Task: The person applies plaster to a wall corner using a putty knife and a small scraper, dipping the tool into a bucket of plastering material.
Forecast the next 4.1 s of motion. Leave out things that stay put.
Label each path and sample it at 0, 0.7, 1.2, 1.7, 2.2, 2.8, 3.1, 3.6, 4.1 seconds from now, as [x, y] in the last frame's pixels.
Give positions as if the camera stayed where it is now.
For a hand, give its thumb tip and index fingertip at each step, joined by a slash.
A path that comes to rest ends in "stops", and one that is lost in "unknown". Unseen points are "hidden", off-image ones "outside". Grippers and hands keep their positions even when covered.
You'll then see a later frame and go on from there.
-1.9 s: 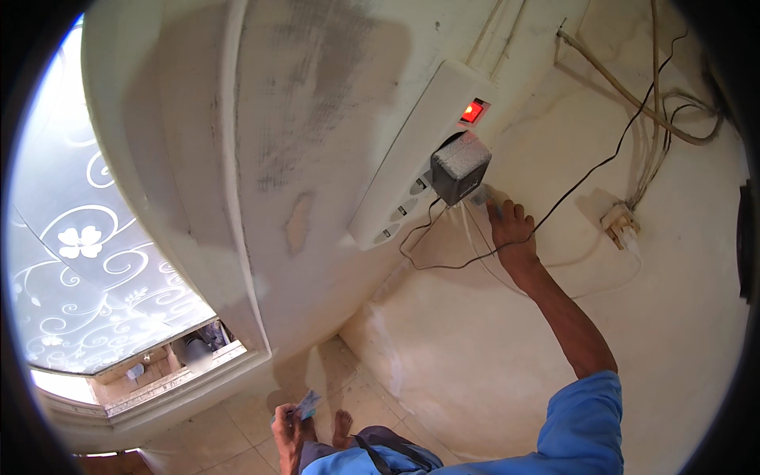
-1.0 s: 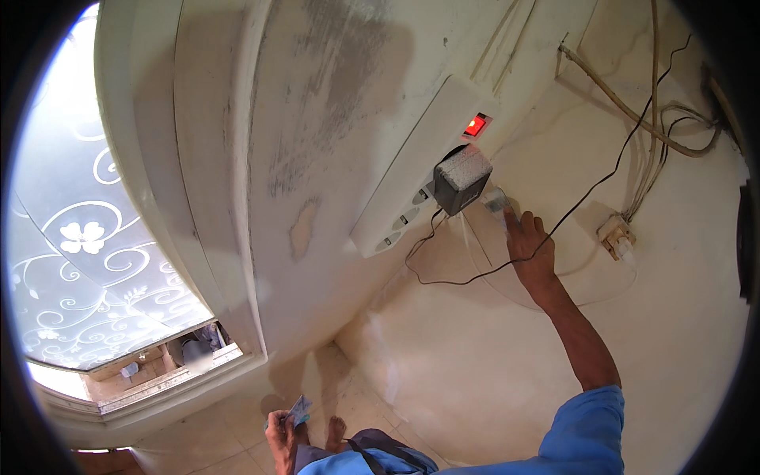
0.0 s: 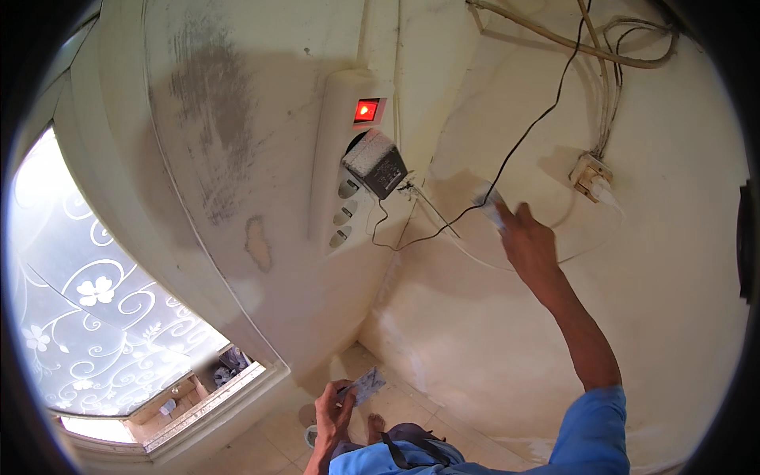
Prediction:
putty knife with dark handle: [498, 214] [480, 181] [459, 183] [461, 192] [472, 196] [547, 296] [483, 374] [493, 369] [456, 388]
small flat metal scraper: [365, 386] [345, 407] [330, 411] [330, 408] [330, 410] [371, 390] [429, 387] [394, 374] [408, 367]
left hand: [352, 392]/[347, 386] [335, 413]/[330, 410] [322, 416]/[318, 413] [322, 411]/[318, 409] [323, 413]/[319, 411] [358, 385]/[352, 381] [414, 369]/[414, 368] [373, 364]/[366, 360] [390, 384]/[384, 383]
right hand: [509, 232]/[504, 204] [495, 206]/[487, 190] [459, 203]/[460, 178] [468, 211]/[466, 190] [484, 214]/[478, 201] [544, 314]/[542, 285] [484, 388]/[477, 368] [499, 370]/[489, 364] [465, 384]/[452, 388]

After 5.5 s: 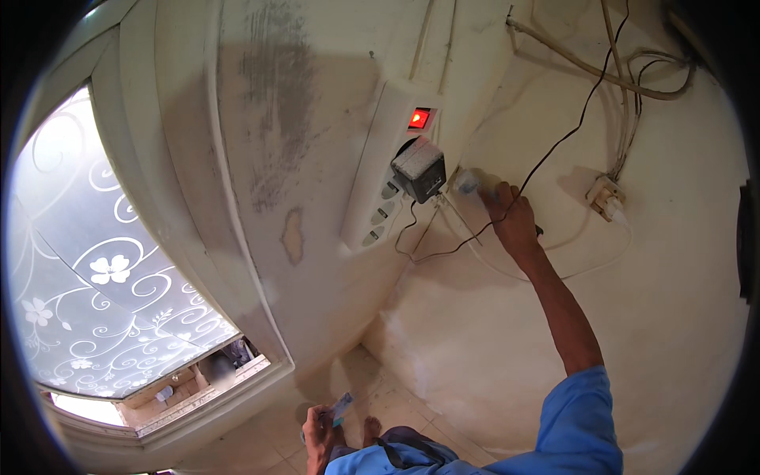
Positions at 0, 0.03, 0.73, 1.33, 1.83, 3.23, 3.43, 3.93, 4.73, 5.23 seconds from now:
putty knife with dark handle: [487, 194] [487, 192] [488, 193] [493, 195] [485, 190] [482, 198] [479, 195] [521, 239] [453, 389] [445, 405]
small flat metal scraper: [340, 407] [339, 407] [330, 407] [322, 406] [321, 407] [322, 405] [320, 411] [336, 400] [388, 394] [386, 368]
left hand: [332, 415]/[325, 410] [330, 415]/[324, 410] [323, 413]/[319, 410] [316, 414]/[312, 411] [315, 414]/[313, 411] [315, 413]/[311, 411] [314, 416]/[310, 413] [327, 408]/[324, 401] [380, 375]/[375, 371] [370, 373]/[360, 368]
right hand: [496, 209]/[486, 191] [495, 206]/[484, 188] [496, 210]/[486, 190] [503, 214]/[496, 192] [498, 213]/[489, 193] [490, 220]/[483, 205] [484, 215]/[480, 205] [530, 264]/[526, 250] [468, 400]/[450, 389] [457, 401]/[443, 403]

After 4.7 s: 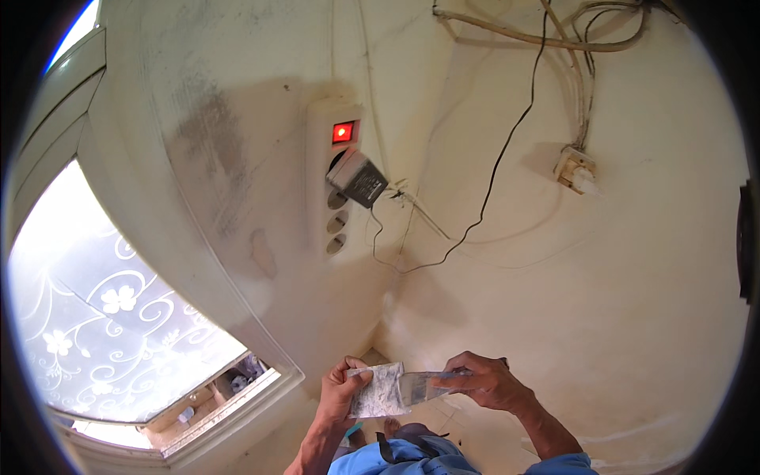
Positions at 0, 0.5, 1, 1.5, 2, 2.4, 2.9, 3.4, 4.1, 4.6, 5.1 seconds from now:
putty knife with dark handle: [439, 382] [435, 399] [457, 364] [433, 295] [426, 262] [427, 258] [435, 257] [439, 250] [388, 352] [370, 384] [368, 381]
small flat metal scraper: [378, 391] [370, 366] [368, 380] [354, 420] [366, 408] [385, 401] [392, 384] [393, 368] [337, 389] [318, 444] [334, 411]
teal plaster bucket with handle: [340, 444] [340, 444] [340, 444] [340, 444] [340, 444] [340, 444] [340, 444] [340, 444] [340, 444] [340, 444] [344, 400]
left hand: [368, 373]/[364, 370] [355, 372]/[347, 368] [354, 391]/[354, 389] [347, 426]/[344, 423] [359, 411]/[357, 411] [376, 406]/[372, 403] [384, 389]/[382, 385] [387, 373]/[384, 368] [326, 390]/[328, 390] [311, 444]/[314, 439] [328, 410]/[331, 405]
right hand: [456, 392]/[434, 383] [446, 395]/[434, 397] [465, 363]/[450, 354] [436, 304]/[436, 283] [438, 275]/[425, 260] [439, 269]/[426, 257] [444, 269]/[431, 255] [447, 259]/[437, 249] [391, 353]/[391, 351] [372, 384]/[369, 385] [372, 382]/[370, 384]

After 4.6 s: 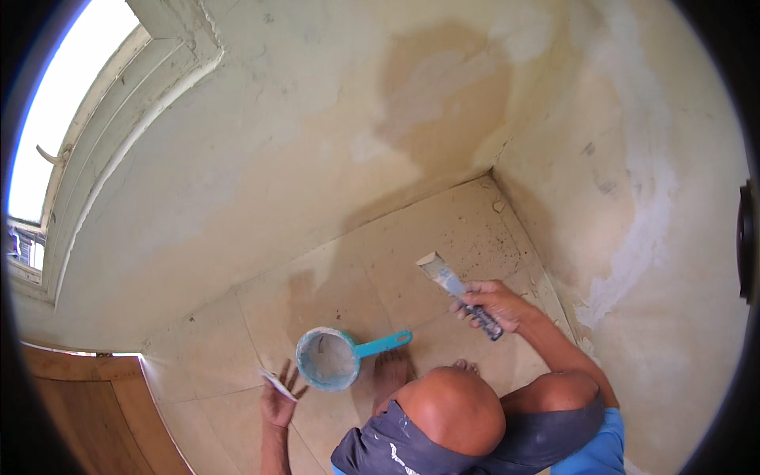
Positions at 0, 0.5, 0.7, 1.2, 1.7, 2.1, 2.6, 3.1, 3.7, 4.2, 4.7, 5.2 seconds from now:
putty knife with dark handle: [458, 293] [457, 285] [517, 255] [445, 268] [428, 281] [467, 268] [506, 266] [513, 260] [554, 264] [628, 220] hidden hidden
small flat metal scraper: [279, 385] [347, 326] [386, 289] [392, 291] [396, 294] [384, 284] [426, 269] [427, 268] [431, 267] [434, 229] [532, 79] [450, 198]
teal plaster bucket with handle: [328, 359] [383, 306] [436, 274] [158, 459] stops
left hand: [263, 380]/[277, 370] [333, 320]/[347, 308] [371, 287]/[383, 273] [374, 287]/[392, 274] [380, 288]/[398, 278] [367, 280]/[376, 274] [407, 246]/[406, 245] [409, 240]/[407, 240] [421, 238]/[413, 237] [410, 196]/[402, 195] [465, 103]/[459, 102] [462, 157]/[461, 151]
right hand: [465, 296]/[455, 295] [467, 290]/[459, 293] [519, 271]/[512, 268] [461, 275]/[463, 277] [442, 287]/[445, 283] [486, 273]/[483, 265] [532, 283]/[521, 265] [537, 281]/[527, 267] [593, 279]/[577, 261] [658, 254]/[652, 219] unknown

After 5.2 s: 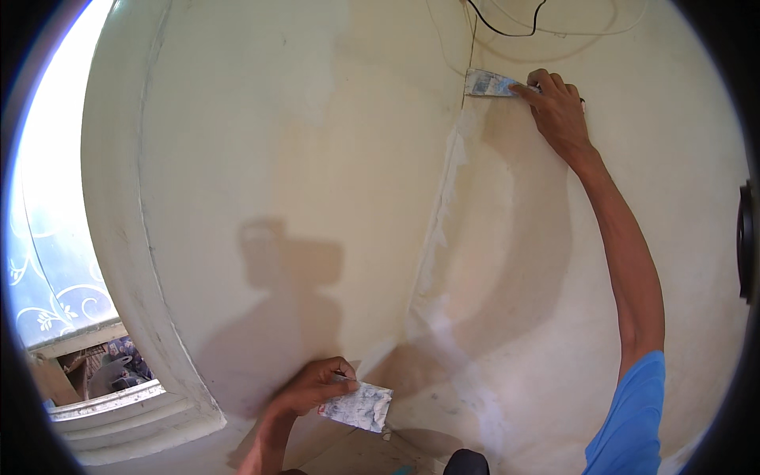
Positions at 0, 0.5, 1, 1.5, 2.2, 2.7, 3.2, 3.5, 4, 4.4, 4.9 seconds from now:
putty knife with dark handle: [507, 88] [519, 84] [519, 85] [497, 304] [508, 279] [515, 99] [519, 95] [518, 106] [525, 112] [521, 59] [533, 56]
small flat metal scraper: [357, 405] [361, 402] [364, 404] [377, 388] [373, 385] stops
left hand: [355, 386]/[353, 383] [359, 386]/[355, 381] [361, 386]/[357, 382] [363, 369]/[359, 368] stops
right hand: [535, 100]/[517, 88] [551, 93]/[529, 85] [550, 92]/[528, 84] [549, 308]/[526, 290] [544, 286]/[526, 272] [544, 112]/[525, 101] [552, 107]/[532, 97] [551, 114]/[535, 108] [554, 112]/[537, 105] [549, 68]/[531, 57] [560, 63]/[541, 54]

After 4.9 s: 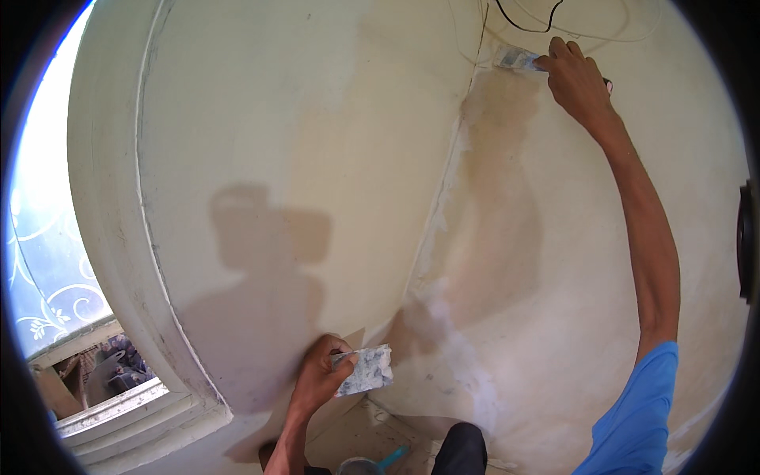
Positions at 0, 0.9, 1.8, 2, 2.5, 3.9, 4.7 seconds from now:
putty knife with dark handle: [532, 62] [414, 356] [399, 404] [400, 402] [397, 408] [397, 408] [409, 388]
small flat metal scraper: [363, 370] [432, 426] [412, 456] [414, 456] [412, 459] [413, 460] [425, 449]
left hand: [356, 358]/[349, 353] [413, 408]/[418, 408] [403, 445]/[404, 444] [406, 445]/[406, 444] [405, 448]/[406, 448] [405, 448]/[404, 449] [415, 435]/[418, 435]
right hand: [557, 72]/[540, 60] [429, 374]/[418, 363] [475, 95]/[476, 61] [462, 149]/[463, 110] [468, 119]/[470, 81] [467, 177]/[463, 134] [447, 376]/[434, 366]

